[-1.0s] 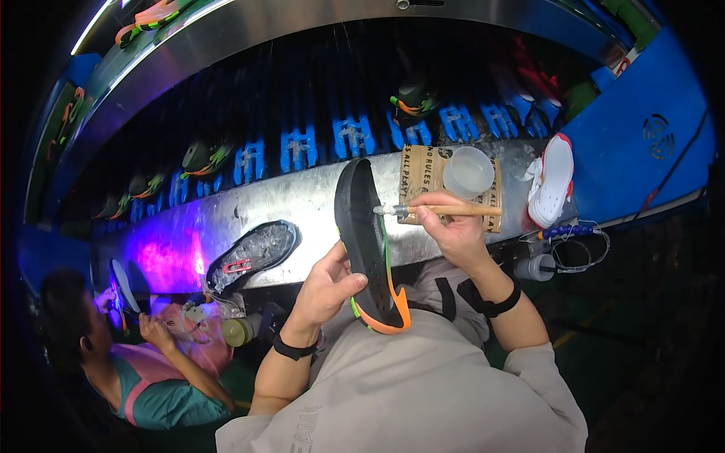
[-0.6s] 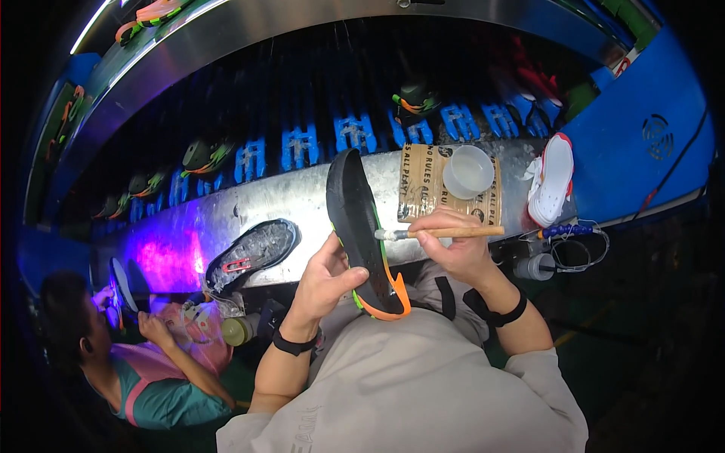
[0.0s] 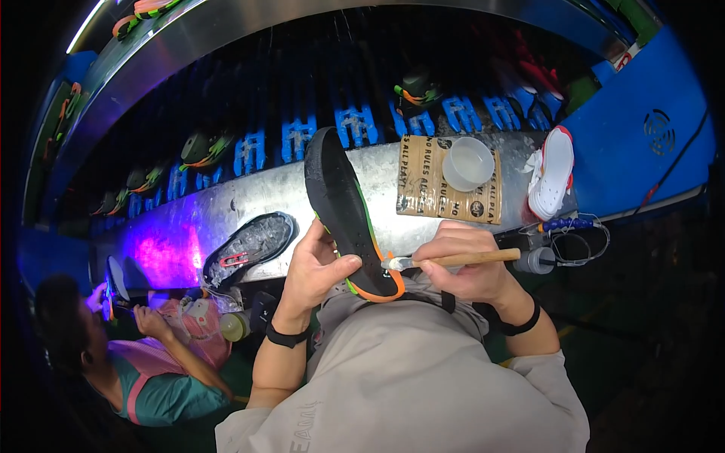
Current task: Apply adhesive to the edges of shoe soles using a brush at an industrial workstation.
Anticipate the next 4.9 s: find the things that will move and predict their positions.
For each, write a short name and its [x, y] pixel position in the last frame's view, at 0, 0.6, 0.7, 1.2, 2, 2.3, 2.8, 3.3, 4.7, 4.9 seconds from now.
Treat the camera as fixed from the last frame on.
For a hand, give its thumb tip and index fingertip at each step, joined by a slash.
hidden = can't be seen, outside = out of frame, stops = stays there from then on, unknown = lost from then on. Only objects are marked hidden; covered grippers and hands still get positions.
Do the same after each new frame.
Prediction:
black shoe sole with orange and green trim: [349, 217] [314, 258] [322, 279] [331, 298] [322, 288] [323, 287] [306, 240] [317, 229] [325, 228] [317, 229]
wooden-handled glue brush: [451, 259] [448, 262] [444, 266] [449, 257] [450, 263] [449, 260] [449, 246] [446, 242] [443, 251] [449, 252]
left hand: [360, 260]/[350, 211] [373, 285]/[332, 215] [373, 288]/[347, 226] [373, 283]/[339, 237] [369, 283]/[366, 248] [369, 283]/[364, 247] [355, 282]/[335, 237] [343, 263]/[332, 230] [344, 261]/[338, 229] [351, 276]/[339, 238]
right hand: [424, 264]/[422, 261] [425, 262]/[422, 258] [423, 263]/[420, 260] [434, 255]/[425, 251] [433, 262]/[428, 254] [433, 259]/[427, 252] [430, 246]/[424, 243] [426, 244]/[418, 241] [423, 261]/[416, 255] [429, 257]/[422, 251]

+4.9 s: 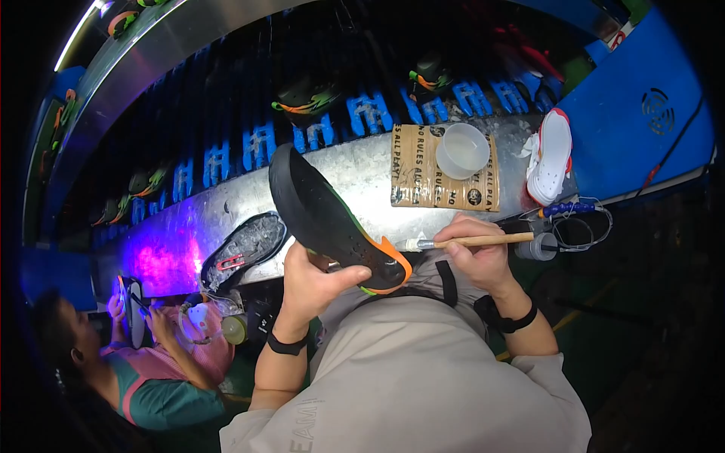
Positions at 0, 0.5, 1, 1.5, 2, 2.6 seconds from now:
black shoe sole with orange and green trim: [334, 224] [313, 225] [277, 248] [70, 57] stops
wooden-handled glue brush: [467, 241] [474, 237] [439, 200] [426, 210] stops
left hand: [368, 272]/[352, 232] [355, 263]/[337, 223] [264, 260]/[306, 237] [64, 131]/[96, 92] [102, 68]/[83, 71] [63, 145]/[49, 145]
right hand: [446, 247]/[438, 241] [458, 237]/[449, 228] [422, 201]/[416, 190] [412, 207]/[408, 196] [410, 209]/[406, 198] [433, 230]/[429, 223]

